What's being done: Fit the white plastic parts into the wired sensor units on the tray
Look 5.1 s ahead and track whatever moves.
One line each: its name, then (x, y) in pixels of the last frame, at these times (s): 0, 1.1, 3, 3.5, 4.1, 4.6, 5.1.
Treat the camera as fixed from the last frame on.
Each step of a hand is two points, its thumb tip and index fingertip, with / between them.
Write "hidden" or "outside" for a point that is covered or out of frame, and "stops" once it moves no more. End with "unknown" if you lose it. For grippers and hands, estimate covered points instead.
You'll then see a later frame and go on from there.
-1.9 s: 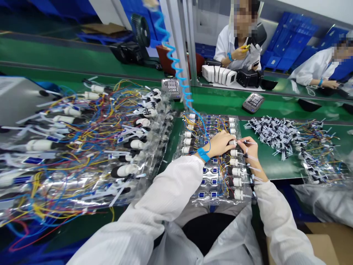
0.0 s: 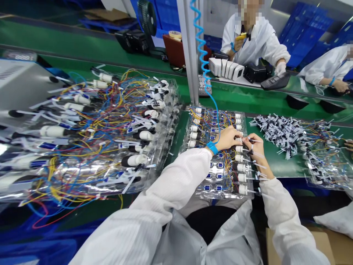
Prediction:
black connector with white tubes: (252, 141) (253, 143) hidden hidden (252, 152) stops
black connector with white tubes: hidden hidden hidden hidden (255, 136) (257, 133) (252, 117)
left hand: (242, 144)/(242, 140) (242, 145)/(242, 140) (244, 135)/(246, 131) unknown

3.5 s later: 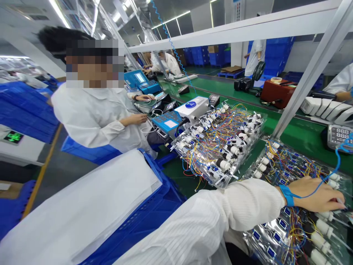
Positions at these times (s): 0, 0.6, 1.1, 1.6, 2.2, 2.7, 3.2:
black connector with white tubes: hidden outside outside outside outside outside (351, 211)

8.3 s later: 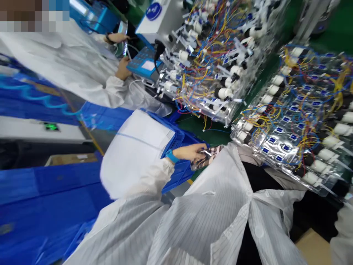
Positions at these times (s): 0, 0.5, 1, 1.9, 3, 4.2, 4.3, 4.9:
left hand: (206, 160)/(205, 155) (209, 161)/(214, 159) (237, 183)/(244, 183) outside outside/(349, 114) outside outside outside

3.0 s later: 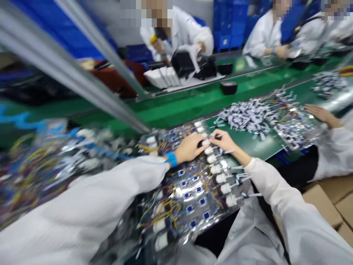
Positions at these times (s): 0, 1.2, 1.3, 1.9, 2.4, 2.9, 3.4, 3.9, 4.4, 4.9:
black connector with white tubes: (217, 137) (215, 138) (215, 137) (222, 155) stops
black connector with white tubes: hidden hidden hidden hidden hidden (224, 140) (227, 138) (216, 122) (218, 136) (218, 138)
right hand: (206, 142)/(211, 140) (207, 140)/(214, 137) (207, 141)/(213, 137) (220, 147)/(218, 140) (214, 132)/(214, 131) (221, 137)/(221, 138) (229, 140)/(230, 140) (208, 129)/(215, 125) (208, 139)/(214, 138) (207, 142)/(213, 138)

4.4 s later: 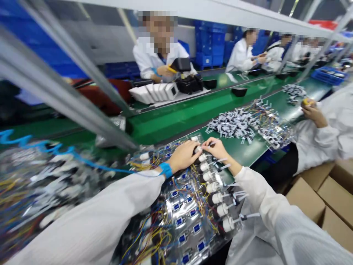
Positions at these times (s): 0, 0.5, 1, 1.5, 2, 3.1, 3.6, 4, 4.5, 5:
black connector with white tubes: (211, 144) (212, 146) (212, 147) (210, 147) (211, 145) (210, 145) (212, 155) stops
left hand: (202, 151)/(200, 149) (201, 153)/(199, 151) (201, 154)/(198, 151) (201, 153)/(199, 151) (203, 151)/(200, 149) (203, 151)/(201, 149) (199, 147)/(197, 148) stops
right hand: (201, 148)/(207, 147) (201, 151)/(206, 147) (201, 152)/(205, 148) (199, 152)/(203, 150) (202, 148)/(207, 146) (203, 148)/(206, 147) (212, 147)/(210, 143) (209, 134)/(208, 130) (211, 140)/(211, 140) (230, 150)/(224, 148)

